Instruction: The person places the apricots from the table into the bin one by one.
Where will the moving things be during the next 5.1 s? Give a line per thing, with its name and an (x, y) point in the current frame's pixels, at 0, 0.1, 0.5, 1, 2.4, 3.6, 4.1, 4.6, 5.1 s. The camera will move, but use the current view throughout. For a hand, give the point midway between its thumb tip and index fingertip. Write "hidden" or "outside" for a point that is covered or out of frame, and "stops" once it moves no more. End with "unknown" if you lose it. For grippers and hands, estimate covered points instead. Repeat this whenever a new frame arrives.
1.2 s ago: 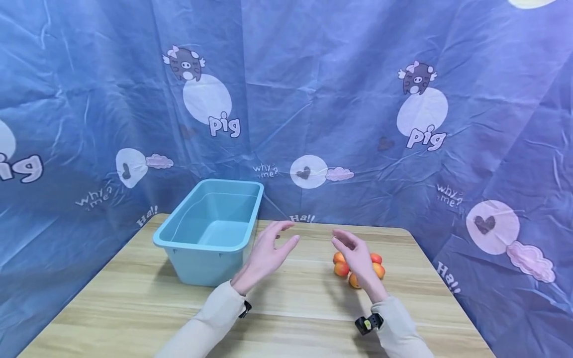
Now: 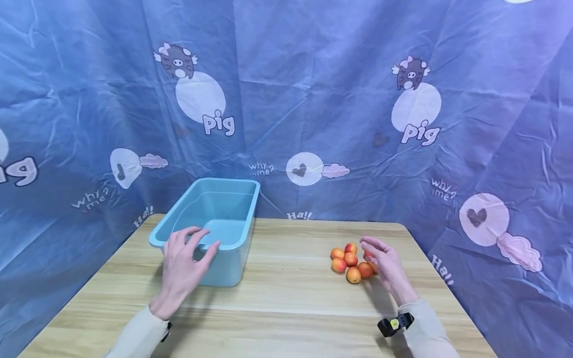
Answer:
red-orange apricot: (368, 256) (368, 256) (368, 256) (368, 256) (370, 253) (373, 240) (360, 231) (341, 226) (323, 223)
left hand: (217, 242) (212, 244) (205, 249) (199, 252) stops
right hand: (370, 243) (373, 243) (386, 245) (390, 250) (377, 253) (378, 243) (364, 233) (346, 229) (326, 224)

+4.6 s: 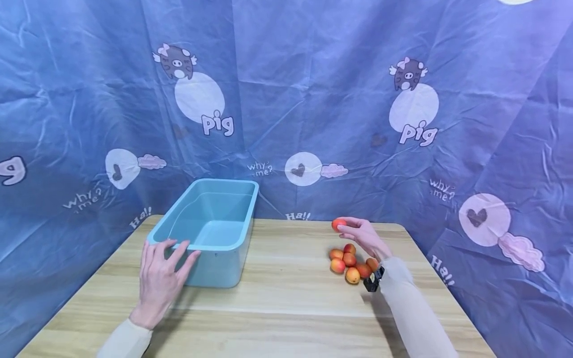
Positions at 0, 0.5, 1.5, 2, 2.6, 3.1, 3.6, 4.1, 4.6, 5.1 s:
red-orange apricot: (339, 225) (321, 222) (290, 214) (272, 210) (255, 205) (244, 199) (240, 195) (238, 198) (237, 203) (225, 244)
right hand: (344, 229) (324, 224) (292, 215) (274, 210) (255, 205) (244, 199) (239, 194) (237, 197) stops

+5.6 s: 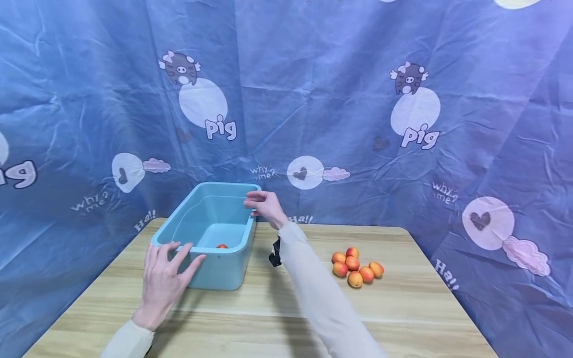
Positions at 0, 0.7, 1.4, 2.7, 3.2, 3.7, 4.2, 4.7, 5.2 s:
right hand: (248, 200) (264, 212) (292, 230) (349, 242) (367, 247) (379, 250) (382, 263) (383, 274) (384, 269)

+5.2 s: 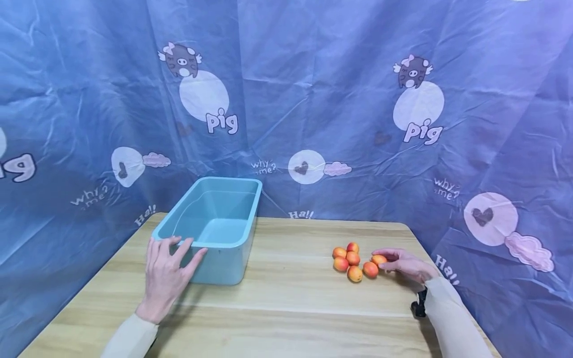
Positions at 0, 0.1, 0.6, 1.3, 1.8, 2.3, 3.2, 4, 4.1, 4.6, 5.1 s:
yellow-orange apricot: (379, 262) (378, 260) (379, 254) (375, 243) (361, 235) (349, 228) (321, 220) (307, 219) (307, 218) (294, 212) (283, 208)
right hand: (384, 264) (384, 262) (385, 257) (381, 242) (368, 235) (354, 227) (326, 218) (309, 219) (308, 216) (296, 212) (286, 205)

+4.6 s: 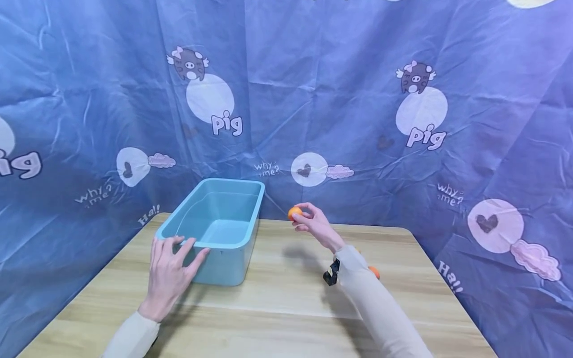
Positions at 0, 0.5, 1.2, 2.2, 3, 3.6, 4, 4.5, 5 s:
yellow-orange apricot: (295, 214) (284, 209) (270, 198) (236, 190) (234, 197) (230, 198) (228, 230) stops
right hand: (298, 214) (288, 207) (273, 195) (237, 189) (233, 199) (235, 196) (235, 197) (247, 197) (258, 206)

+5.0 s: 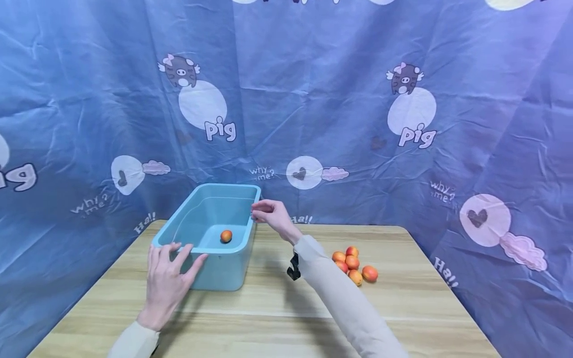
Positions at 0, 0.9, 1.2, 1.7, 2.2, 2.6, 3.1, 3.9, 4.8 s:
right hand: (256, 211) (294, 225) (304, 225) (319, 231) (335, 243) (350, 247) (365, 254) (371, 272) (371, 273)

